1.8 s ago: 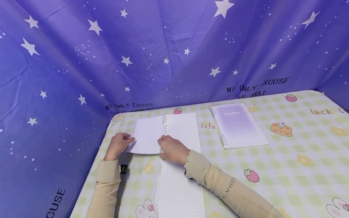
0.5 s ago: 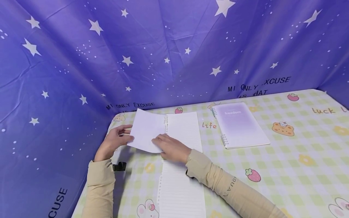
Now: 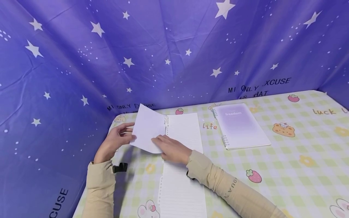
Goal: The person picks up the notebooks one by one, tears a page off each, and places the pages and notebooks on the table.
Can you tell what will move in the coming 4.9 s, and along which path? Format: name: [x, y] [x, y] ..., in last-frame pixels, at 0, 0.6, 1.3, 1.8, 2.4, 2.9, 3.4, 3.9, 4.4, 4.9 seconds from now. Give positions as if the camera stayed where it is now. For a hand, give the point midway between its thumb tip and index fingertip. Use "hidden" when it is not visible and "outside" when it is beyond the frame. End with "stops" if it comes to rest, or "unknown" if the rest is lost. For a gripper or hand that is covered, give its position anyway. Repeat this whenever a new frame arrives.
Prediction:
blue spiral notebook with white lettering: [167, 133] [169, 132] [172, 130] [176, 130] [180, 129] [181, 132] [179, 131] [180, 130] stops
left hand: [139, 131] [143, 129] [149, 126] [157, 128] [167, 134] [173, 137] [176, 140] [177, 143] unknown
right hand: [161, 147] [160, 144] [162, 139] [161, 134] [166, 126] [172, 120] [180, 117] [188, 116] [193, 120] [195, 123]

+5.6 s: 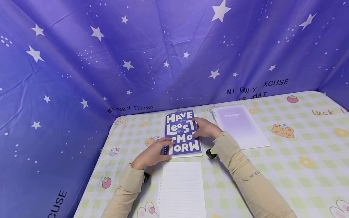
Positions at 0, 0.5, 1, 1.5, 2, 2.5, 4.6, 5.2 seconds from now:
left hand: [178, 151] [178, 152] [178, 152] [178, 150] [195, 140] [218, 141] [232, 146] [232, 145]
right hand: [197, 128] [198, 129] [198, 131] [196, 130] [210, 118] [236, 119] unknown

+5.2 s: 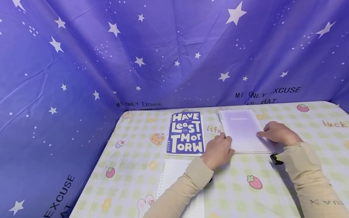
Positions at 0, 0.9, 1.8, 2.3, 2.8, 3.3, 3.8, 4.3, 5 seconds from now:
pale purple spiral notebook: [246, 131] [246, 131] [247, 129] [244, 126] [243, 125] [239, 125] [236, 126] [233, 128] [231, 128]
left hand: [237, 148] [236, 148] [237, 148] [239, 146] [242, 138] [243, 134] [241, 128] [239, 121] [215, 109]

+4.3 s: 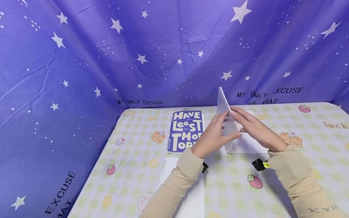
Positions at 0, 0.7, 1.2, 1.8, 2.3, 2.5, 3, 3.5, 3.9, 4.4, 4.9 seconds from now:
pale purple spiral notebook: [235, 127] [233, 127] [228, 129] [226, 129] stops
left hand: [241, 121] [217, 109] [206, 112] [198, 118] [194, 123] [194, 125] [193, 128] [194, 130] [211, 132] [229, 136] unknown
right hand: [235, 110] [222, 121] [215, 133] [215, 143] [215, 146] [215, 146] [215, 147] [223, 129] [231, 119] stops

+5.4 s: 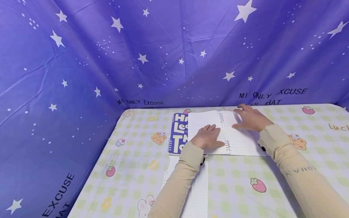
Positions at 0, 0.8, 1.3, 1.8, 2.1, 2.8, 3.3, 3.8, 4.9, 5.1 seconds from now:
white lined notebook page: [244, 133] [246, 133] [243, 132] [240, 134] [240, 136] [238, 139] [237, 145] [236, 154] [235, 167] [235, 167]
right hand: [238, 118] [253, 128] [249, 134] [247, 138] [248, 141] [251, 155] [249, 163] [248, 176] [239, 200] [237, 203]

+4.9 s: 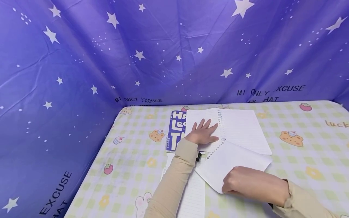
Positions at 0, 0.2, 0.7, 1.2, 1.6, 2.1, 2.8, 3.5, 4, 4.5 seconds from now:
white lined notebook page: [232, 164] [232, 165] [231, 173] [228, 183] [227, 186] [217, 185] [223, 170] [234, 153] [246, 151] [246, 156]
right hand: [236, 196] [234, 200] [235, 206] outside outside outside [240, 188] [259, 154] [268, 142] [265, 135]

